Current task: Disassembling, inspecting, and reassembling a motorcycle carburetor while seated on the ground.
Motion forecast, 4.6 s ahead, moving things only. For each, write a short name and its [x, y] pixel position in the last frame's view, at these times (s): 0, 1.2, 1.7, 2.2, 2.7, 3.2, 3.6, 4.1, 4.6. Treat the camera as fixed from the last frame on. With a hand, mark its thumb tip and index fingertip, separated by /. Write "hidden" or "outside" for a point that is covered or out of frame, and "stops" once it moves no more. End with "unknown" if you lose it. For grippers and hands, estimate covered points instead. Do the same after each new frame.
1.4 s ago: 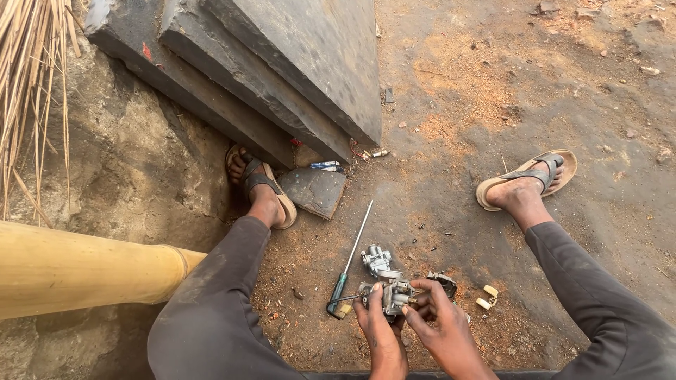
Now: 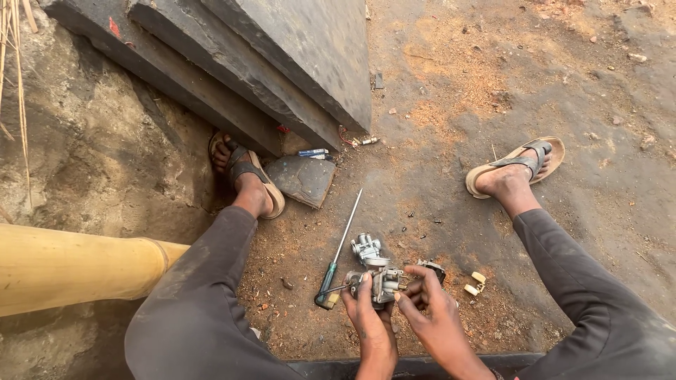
right hand: [401, 298]/[407, 271] [403, 299]/[410, 270] [400, 298]/[405, 272] [403, 299]/[407, 271] [402, 298]/[411, 266] [405, 298]/[417, 264] [407, 295]/[417, 263] [402, 296]/[418, 261] [400, 297]/[409, 267]

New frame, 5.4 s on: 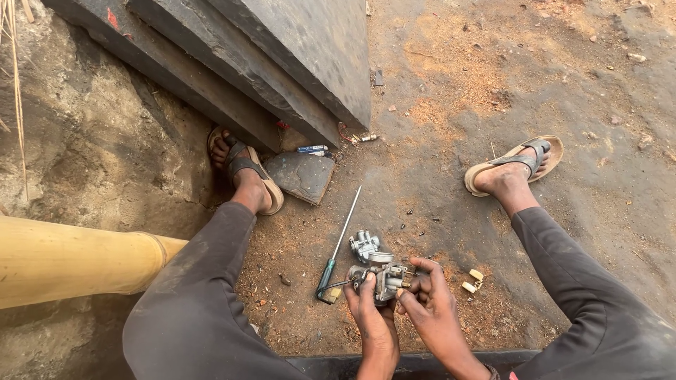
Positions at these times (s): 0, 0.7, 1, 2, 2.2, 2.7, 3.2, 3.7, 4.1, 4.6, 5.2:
grey metal carburetor body with black hose: [383, 281] [374, 278] [383, 270] stops
left hand: [369, 278]/[359, 268] [365, 279]/[343, 266] [381, 281]/[360, 265] [377, 276]/[361, 265] [377, 276]/[361, 267] [383, 274]/[363, 265] [386, 277]/[362, 263] [383, 274]/[359, 268] [386, 274]/[361, 271] stops
right hand: [401, 295]/[412, 262] [400, 289]/[395, 286] [412, 279]/[407, 276] [413, 276]/[407, 270] [412, 277]/[406, 271] [415, 276]/[411, 272] [415, 274]/[412, 270] stops

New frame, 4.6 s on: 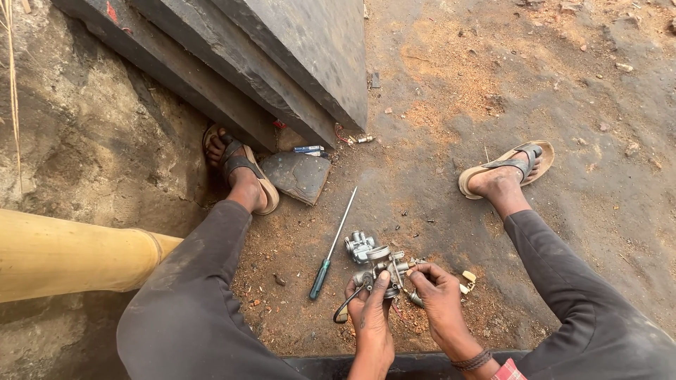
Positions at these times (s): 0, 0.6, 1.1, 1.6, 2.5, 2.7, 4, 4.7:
grey metal carburetor body with black hose: [383, 271] [382, 269] [376, 281] [375, 278] stops
left hand: [384, 276]/[361, 274] [386, 278]/[360, 269] [351, 276]/[358, 273] [362, 274]/[351, 270] [361, 274]/[353, 272] [361, 274]/[354, 270] [346, 278]/[354, 275] [346, 274]/[353, 272]
right hand: [412, 274]/[409, 272] [410, 272]/[408, 271] [442, 253]/[437, 249] [407, 282]/[405, 267] [400, 281]/[402, 270] [418, 266]/[419, 255] [428, 279]/[427, 266] [424, 276]/[430, 261]

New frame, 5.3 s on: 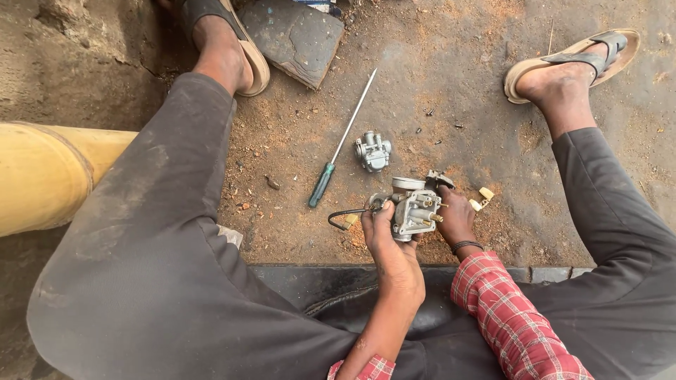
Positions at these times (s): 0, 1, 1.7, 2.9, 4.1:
grey metal carburetor body with black hose: [412, 210] [409, 210] [461, 230] [416, 194] [410, 193]
small brass screw: hidden hidden [488, 188] [452, 207] [440, 209]
left hand: [384, 206]/[383, 200] [376, 208]/[397, 199] [436, 244]/[435, 178] [419, 200]/[386, 176] [417, 197]/[387, 178]
right hand: [435, 201]/[438, 192] [437, 198]/[439, 191] [500, 182]/[495, 177] [461, 210]/[459, 196] [443, 216]/[443, 203]

